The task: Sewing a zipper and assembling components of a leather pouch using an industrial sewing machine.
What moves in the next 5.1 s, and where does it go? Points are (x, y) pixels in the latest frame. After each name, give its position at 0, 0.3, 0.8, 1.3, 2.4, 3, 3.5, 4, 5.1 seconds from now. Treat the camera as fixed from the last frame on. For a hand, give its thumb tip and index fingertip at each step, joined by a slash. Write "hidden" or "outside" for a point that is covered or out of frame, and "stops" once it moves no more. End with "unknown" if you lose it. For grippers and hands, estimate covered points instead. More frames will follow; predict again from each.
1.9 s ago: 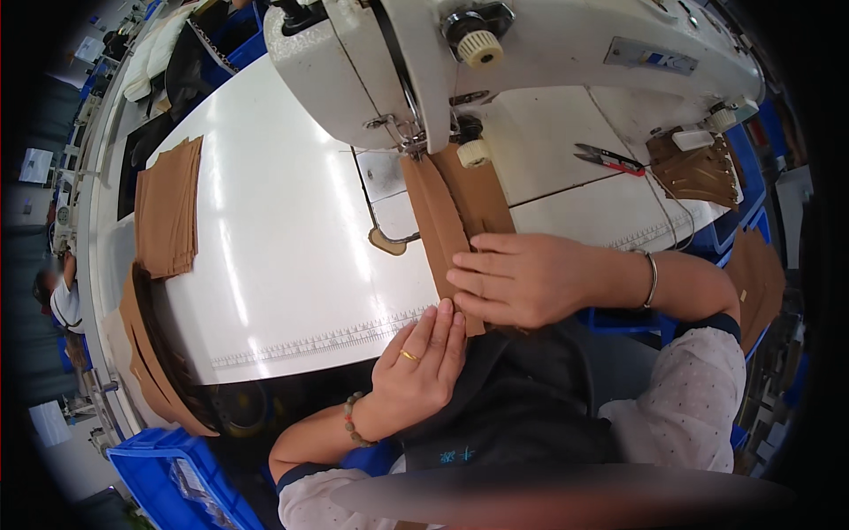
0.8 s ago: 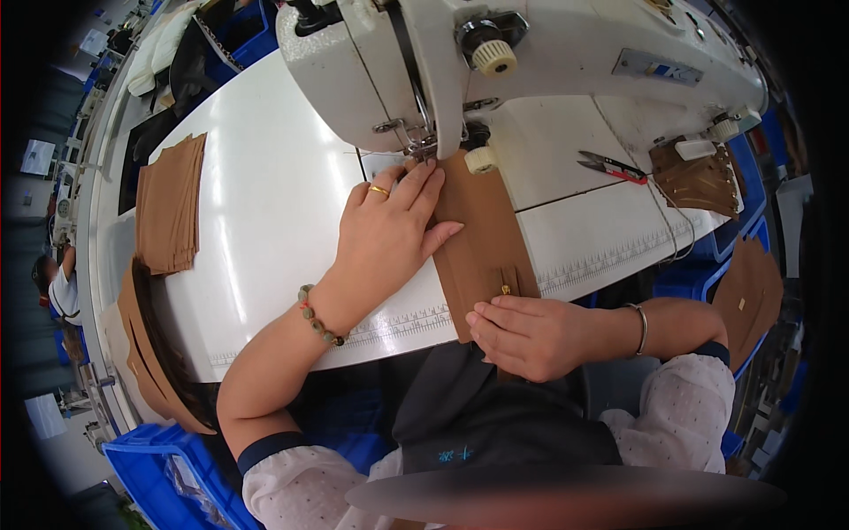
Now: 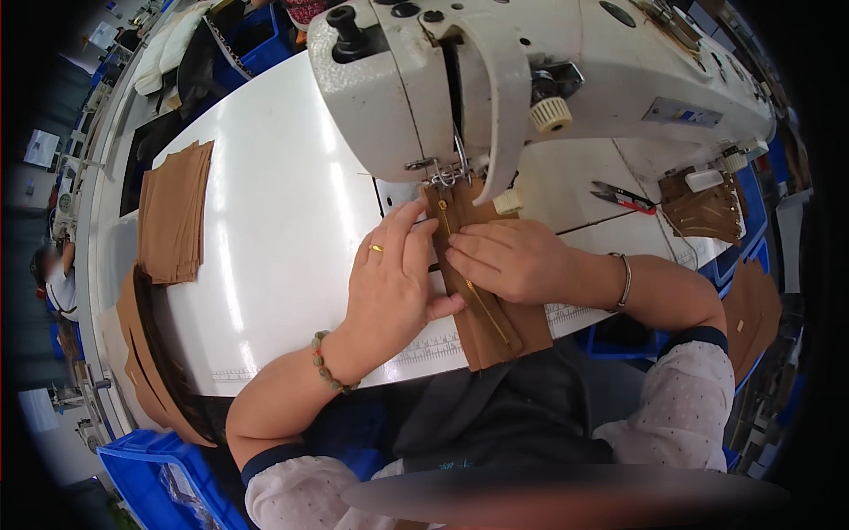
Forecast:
brown rectangular lining fabric: (494, 285) (496, 285) (496, 284) (501, 296) (502, 284) (495, 259) (496, 259) (497, 263) (500, 297)
brown zipper with gold teeth: (471, 285) (468, 279) (467, 278) (471, 285) (478, 279) (462, 251) (460, 267) stops
left hand: (457, 301)/(434, 222) (454, 301)/(439, 222) (454, 301)/(437, 224) (461, 315)/(440, 232) (468, 299)/(441, 211) (447, 294)/(466, 257) (450, 332)/(468, 303) (470, 349)/(471, 311) (484, 360)/(471, 318)
right hand: (475, 270)/(455, 254) (474, 253)/(458, 230) (475, 254)/(459, 227) (486, 269)/(459, 231) (482, 249)/(473, 225) (501, 343)/(491, 308) (492, 364)/(485, 355) (489, 383)/(493, 366) (471, 295)/(451, 213)

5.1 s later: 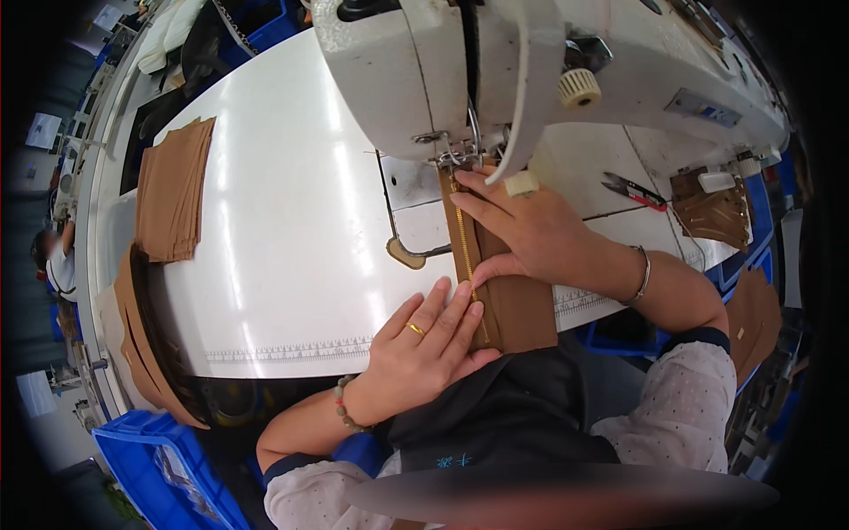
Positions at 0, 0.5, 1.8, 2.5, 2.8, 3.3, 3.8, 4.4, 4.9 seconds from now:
brown rectangular lining fabric: (504, 285) (507, 285) (495, 256) (541, 314) (541, 313) (540, 312) (537, 314) (549, 316) (550, 316)
brown zipper with gold teeth: (467, 254) (469, 255) (468, 257) (471, 294) (474, 298) (476, 299) (468, 278) (467, 264) (470, 259)
brown leather panel with zipper slot: (141, 344) (141, 344) (133, 364) (442, 320) (446, 316) (445, 317) (434, 305) (437, 277) (436, 273)
left hand: (485, 349)/(473, 306) (486, 348)/(474, 307) (133, 360)/(119, 329) (469, 302)/(474, 229) (450, 275)/(443, 209) (448, 252)/(445, 186) (440, 233)/(437, 178) (426, 197)/(420, 166) (440, 237)/(440, 189)
right hand: (474, 282)/(458, 196) (475, 281)/(457, 197) (473, 290)/(464, 191) (476, 266)/(457, 214) (485, 251)/(464, 209) (489, 250)/(470, 213) (495, 253)/(471, 211) (497, 251)/(464, 205) (504, 260)/(473, 215)

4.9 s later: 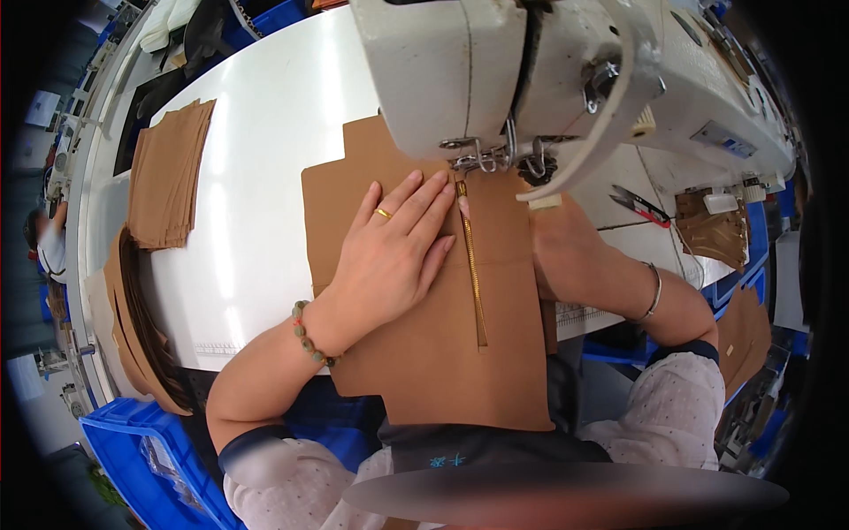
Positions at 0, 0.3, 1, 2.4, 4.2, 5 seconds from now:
brown rectangular lining fabric: (549, 325) (551, 320) (550, 324) (549, 320) (550, 280) (546, 252)
left hand: (444, 239)/(448, 189) (444, 238)/(447, 187) (443, 243)/(453, 196) (444, 232)/(452, 194) (466, 257)/(447, 180) (474, 252)/(454, 178)
right hand: (506, 265)/(479, 217) (503, 264)/(472, 213) (509, 258)/(472, 209) (475, 260)/(480, 211) unknown

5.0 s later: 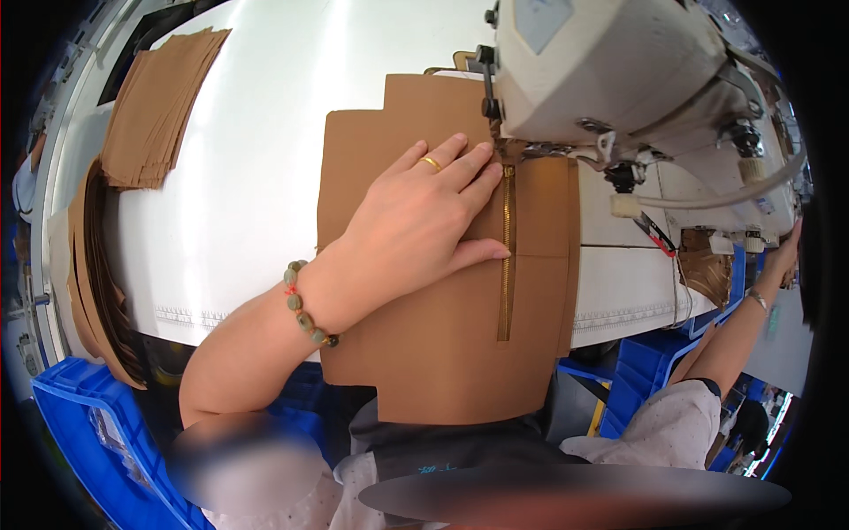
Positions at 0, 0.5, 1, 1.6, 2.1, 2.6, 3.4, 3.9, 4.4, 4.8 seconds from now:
brown rectangular lining fabric: (574, 258) (576, 261) (573, 279) (562, 283) (563, 285) (562, 310) (556, 286) (555, 283) (558, 285) (557, 276)
brown zipper with gold teeth: (508, 249) (510, 252) (503, 250) (491, 251) (492, 253) (492, 252) (505, 256) (500, 247) (491, 241) (486, 238)
brown leather panel with zipper slot: (454, 258) (454, 260) (455, 255) (455, 261) (453, 266) (451, 263) (461, 264) (460, 263) (470, 269) (455, 255)
left hand: (498, 245)/(492, 163) (500, 243)/(493, 164) (490, 246)/(489, 165) (482, 245)/(475, 163) (480, 248)/(478, 168) (480, 244)/(475, 165) (417, 349)/(432, 324) (424, 356)/(436, 339) (466, 404)/(475, 346) (446, 384)/(491, 345)
right hand: (795, 219)/(788, 207) (794, 223)/(789, 212) (789, 256)/(792, 250) (591, 144)/(592, 129) (598, 138)/(589, 127) (500, 235)/(512, 203) (523, 353)/(535, 346) (504, 353)/(508, 343) (500, 359)/(492, 347) (506, 363)/(493, 348)

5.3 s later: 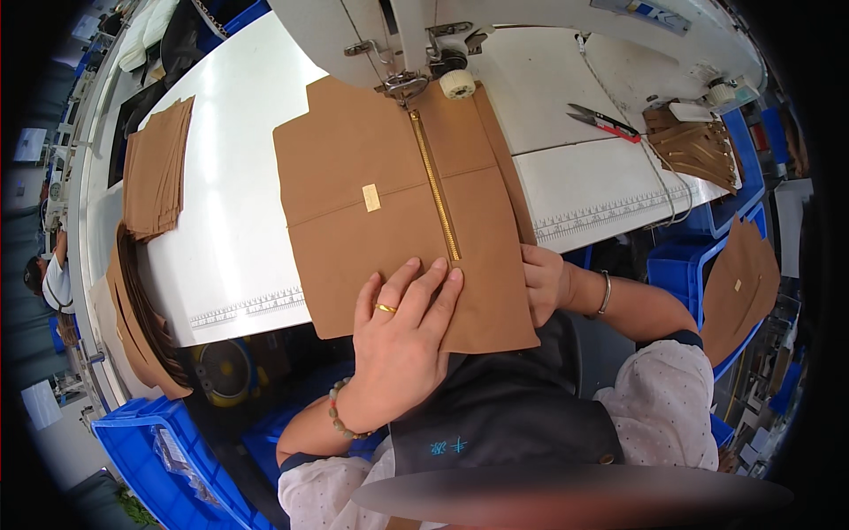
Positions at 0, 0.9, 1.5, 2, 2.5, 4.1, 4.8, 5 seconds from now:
brown rectangular lining fabric: (519, 199) (512, 185) (528, 232) (526, 229) (527, 231) (527, 227) stops
left hand: (433, 322)/(457, 272) (442, 298)/(444, 253) (442, 260)/(408, 155) (443, 260)/(406, 146) (442, 262)/(407, 141) (441, 252)/(423, 149) unknown
right hand: (507, 301)/(471, 289) (477, 289)/(465, 256) (434, 190)/(437, 137) (439, 194)/(429, 134) (440, 195)/(432, 137) (441, 186)/(439, 143) (444, 188)/(436, 139) (442, 185)/(433, 135)

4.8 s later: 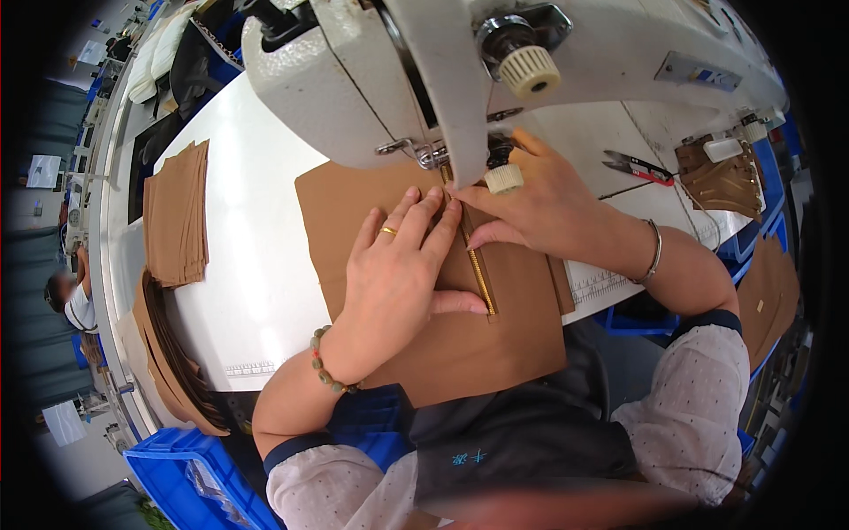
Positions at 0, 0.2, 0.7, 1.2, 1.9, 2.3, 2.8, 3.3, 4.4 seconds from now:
brown rectangular lining fabric: (562, 284) (562, 282) (560, 277) (564, 292) (561, 282) (560, 276) (562, 282) (565, 298) (515, 143)
brown zipper with gold teeth: (468, 241) (468, 241) (467, 239) (467, 238) (469, 248) (470, 246) (469, 246) (468, 240) (456, 209)
brown leather panel with zipper slot: (435, 260) (436, 258) (436, 258) (436, 256) (439, 264) (438, 262) (438, 262) (434, 258) (429, 235)
right hand: (477, 245)/(468, 195) (475, 242)/(465, 191) (465, 211)/(491, 189) (487, 266)/(474, 235) (484, 265)/(468, 226) (464, 236)/(470, 205) (477, 244)/(473, 220) (497, 278)/(492, 251) (483, 254)/(474, 208)

